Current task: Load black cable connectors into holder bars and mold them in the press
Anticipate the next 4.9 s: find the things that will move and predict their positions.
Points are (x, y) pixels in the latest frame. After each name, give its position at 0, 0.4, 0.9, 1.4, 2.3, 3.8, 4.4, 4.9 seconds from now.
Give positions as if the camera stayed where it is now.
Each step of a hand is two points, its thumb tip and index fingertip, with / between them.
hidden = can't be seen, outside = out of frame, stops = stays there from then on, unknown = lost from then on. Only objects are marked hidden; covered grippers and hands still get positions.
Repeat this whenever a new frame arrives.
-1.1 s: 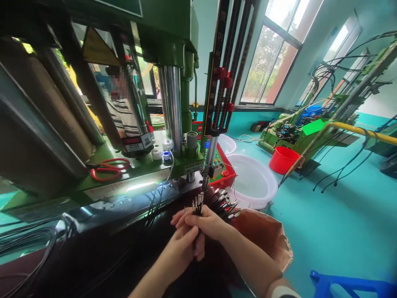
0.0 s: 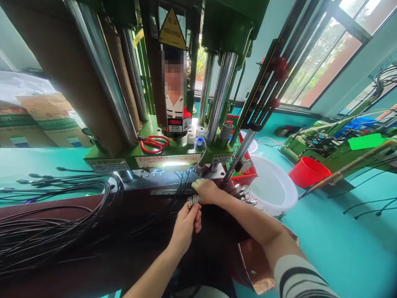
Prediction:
metal connector holder bar: (176, 192) (215, 197) (218, 195) (221, 196) (219, 196) (211, 199) (210, 201) (209, 203)
bunch of black cables with connectors: (192, 207) (202, 209) (214, 215) (204, 206) (206, 211) (205, 218) (202, 221) (202, 221)
left hand: (200, 202)/(199, 208) (213, 206)/(208, 212) (224, 217)/(219, 220) (209, 201)/(208, 208) (212, 202)/(209, 209) (209, 205)/(205, 210) unknown
right hand: (199, 195)/(195, 190) (225, 216)/(218, 210) (227, 205)/(217, 200) (228, 205)/(223, 196) (226, 207)/(220, 198) (223, 212)/(215, 202) stops

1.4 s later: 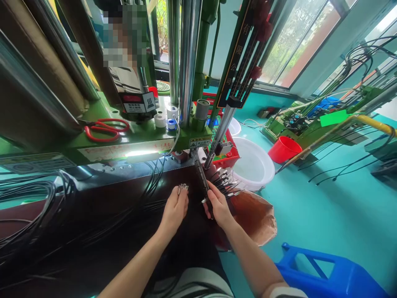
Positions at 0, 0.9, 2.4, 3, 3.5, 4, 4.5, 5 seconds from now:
metal connector holder bar: (203, 181) (200, 182) (192, 186) (190, 188) (189, 189) stops
bunch of black cables with connectors: (183, 195) (185, 200) (184, 206) (182, 209) (181, 210) (180, 211) stops
right hand: (208, 190)/(204, 181) (206, 193)/(201, 183) (203, 198)/(196, 188) (202, 199)/(195, 189) (202, 199)/(194, 190) (201, 201)/(194, 191) (200, 202)/(193, 192) (201, 205)/(194, 193)

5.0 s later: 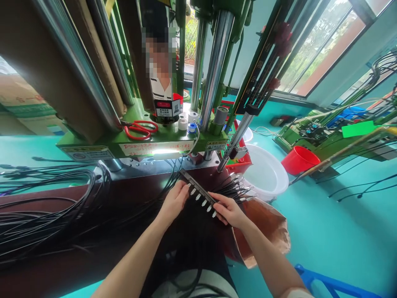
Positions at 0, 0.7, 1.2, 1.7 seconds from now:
metal connector holder bar: (201, 191) (217, 200) (215, 195) (197, 186)
bunch of black cables with connectors: (192, 211) (201, 220) (200, 215) (194, 207)
left hand: (188, 184)/(188, 192) (197, 225)/(195, 219) (196, 211)/(197, 206) (175, 220)/(183, 209)
right hand: (214, 205)/(207, 194) (232, 219)/(222, 204) (228, 209)/(220, 198) (213, 189)/(202, 185)

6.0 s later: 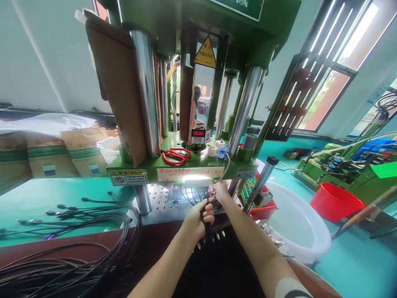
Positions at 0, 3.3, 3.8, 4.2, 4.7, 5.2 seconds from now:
bunch of black cables with connectors: (216, 250) hidden (201, 216) (200, 220) stops

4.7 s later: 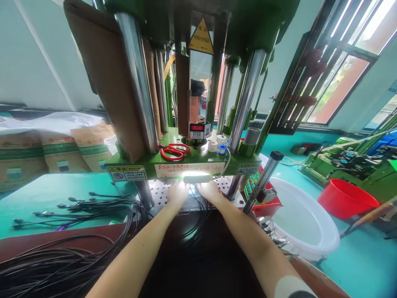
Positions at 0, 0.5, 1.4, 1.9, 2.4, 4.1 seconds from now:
left hand: (188, 183)/(186, 182) (185, 185)/(187, 185) (192, 185)/(194, 187) (193, 183)/(194, 184) (194, 187)/(192, 185) (183, 259)/(188, 249)

